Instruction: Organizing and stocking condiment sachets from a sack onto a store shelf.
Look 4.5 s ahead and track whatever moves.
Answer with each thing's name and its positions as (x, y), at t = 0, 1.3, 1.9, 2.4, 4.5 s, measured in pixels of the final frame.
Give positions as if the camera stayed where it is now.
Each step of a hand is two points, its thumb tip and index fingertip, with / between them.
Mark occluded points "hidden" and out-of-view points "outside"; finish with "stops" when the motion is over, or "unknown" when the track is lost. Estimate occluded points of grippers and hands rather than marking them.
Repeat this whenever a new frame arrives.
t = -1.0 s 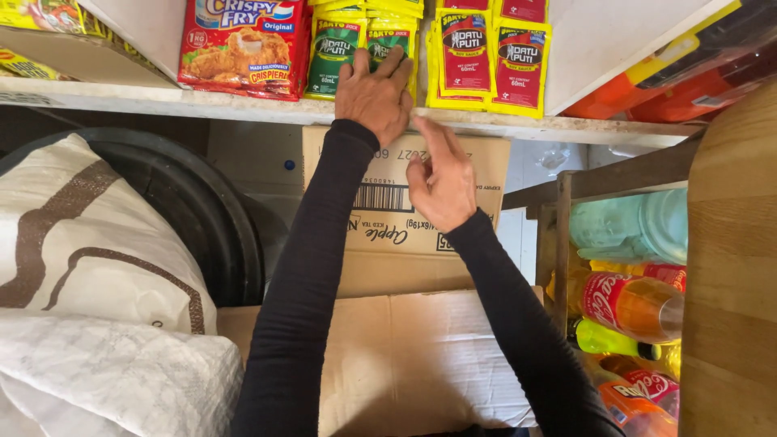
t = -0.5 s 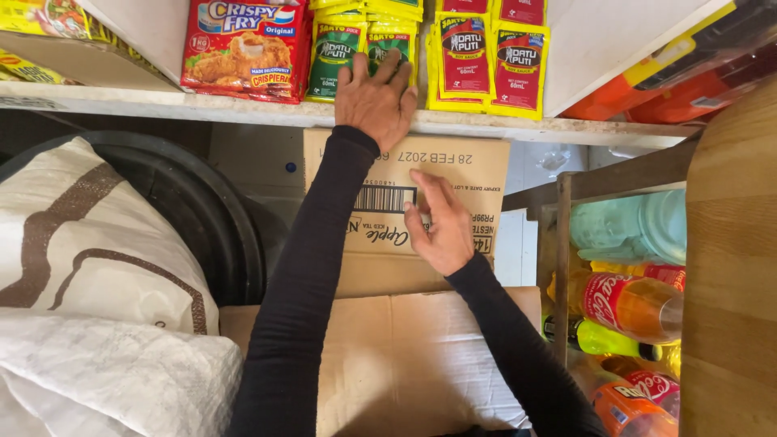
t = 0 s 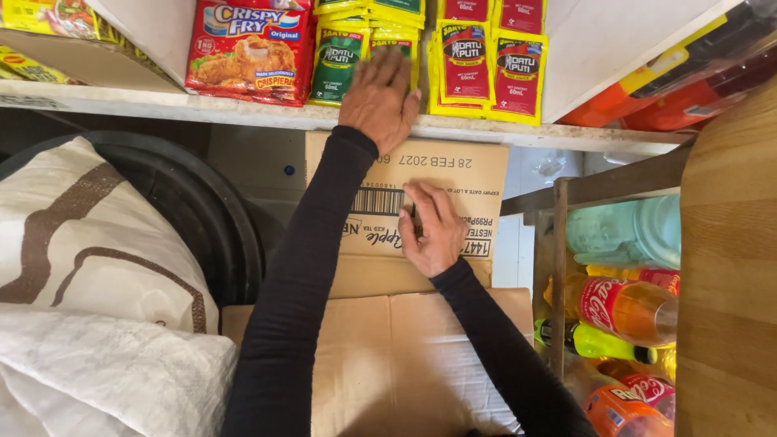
left hand: (416, 90)/(408, 61) (421, 95)/(412, 64) (414, 90)/(404, 63) (326, 202)/(326, 175) outside
right hand: (407, 210)/(408, 184) (411, 207)/(410, 186) (422, 205)/(421, 186) (425, 211)/(423, 195) (457, 169)/(461, 155)

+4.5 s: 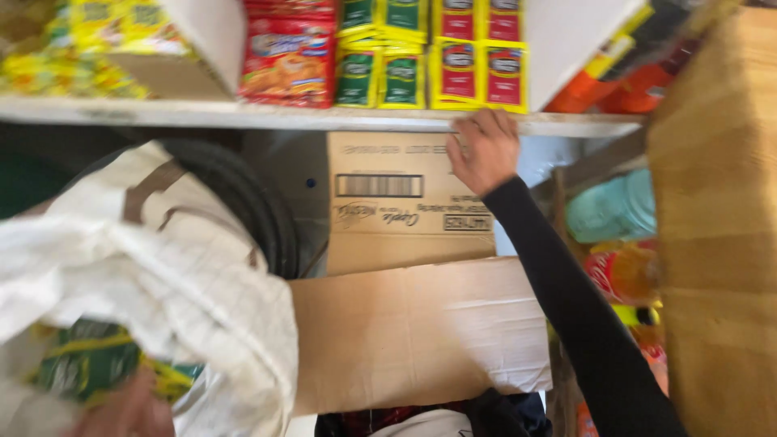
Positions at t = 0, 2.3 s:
right hand: (455, 141)/(457, 130) (424, 276)/(425, 260)

